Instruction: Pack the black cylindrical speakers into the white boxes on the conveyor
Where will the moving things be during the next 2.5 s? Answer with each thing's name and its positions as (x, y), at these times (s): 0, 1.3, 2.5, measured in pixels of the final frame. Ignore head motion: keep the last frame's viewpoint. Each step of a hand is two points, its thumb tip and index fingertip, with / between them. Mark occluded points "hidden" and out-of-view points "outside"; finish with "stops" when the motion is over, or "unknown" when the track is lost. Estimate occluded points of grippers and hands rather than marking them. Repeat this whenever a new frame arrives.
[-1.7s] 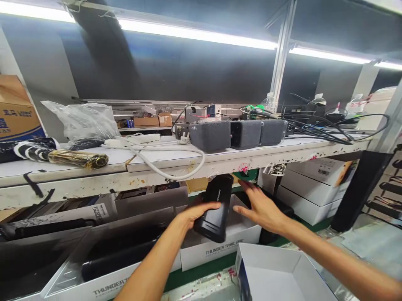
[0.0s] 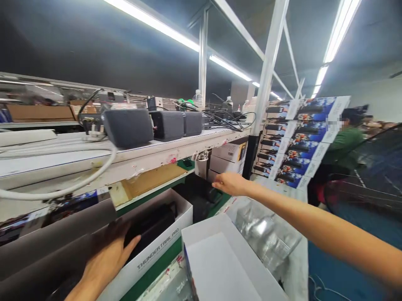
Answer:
black cylindrical speaker: (148, 227) (136, 238) (134, 231)
clear plastic insert: hidden (240, 188) (170, 203)
left hand: (135, 237)/(129, 225) (158, 237)/(155, 209) (144, 236)/(137, 204)
right hand: (214, 184)/(216, 186) (241, 194)/(249, 200) (173, 197)/(174, 203)

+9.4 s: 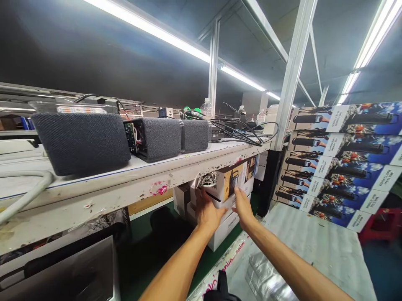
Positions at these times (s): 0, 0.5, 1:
open white Thundertrail Pro box: (217, 209) (211, 202) (200, 209)
white box with yellow printed side: (231, 178) (239, 172) (237, 180)
left hand: (223, 208)/(204, 188) (210, 202)/(203, 196) (197, 217)/(192, 211)
right hand: (237, 188)/(233, 185) (244, 175)/(238, 180) (228, 184)/(235, 171)

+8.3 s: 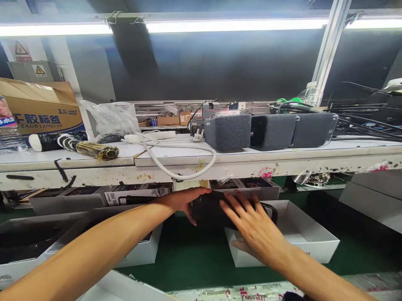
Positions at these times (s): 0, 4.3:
black cylindrical speaker: (227, 211) (219, 226)
left hand: (216, 191)/(212, 199) (201, 239)/(211, 213)
right hand: (237, 233)/(221, 201) outside

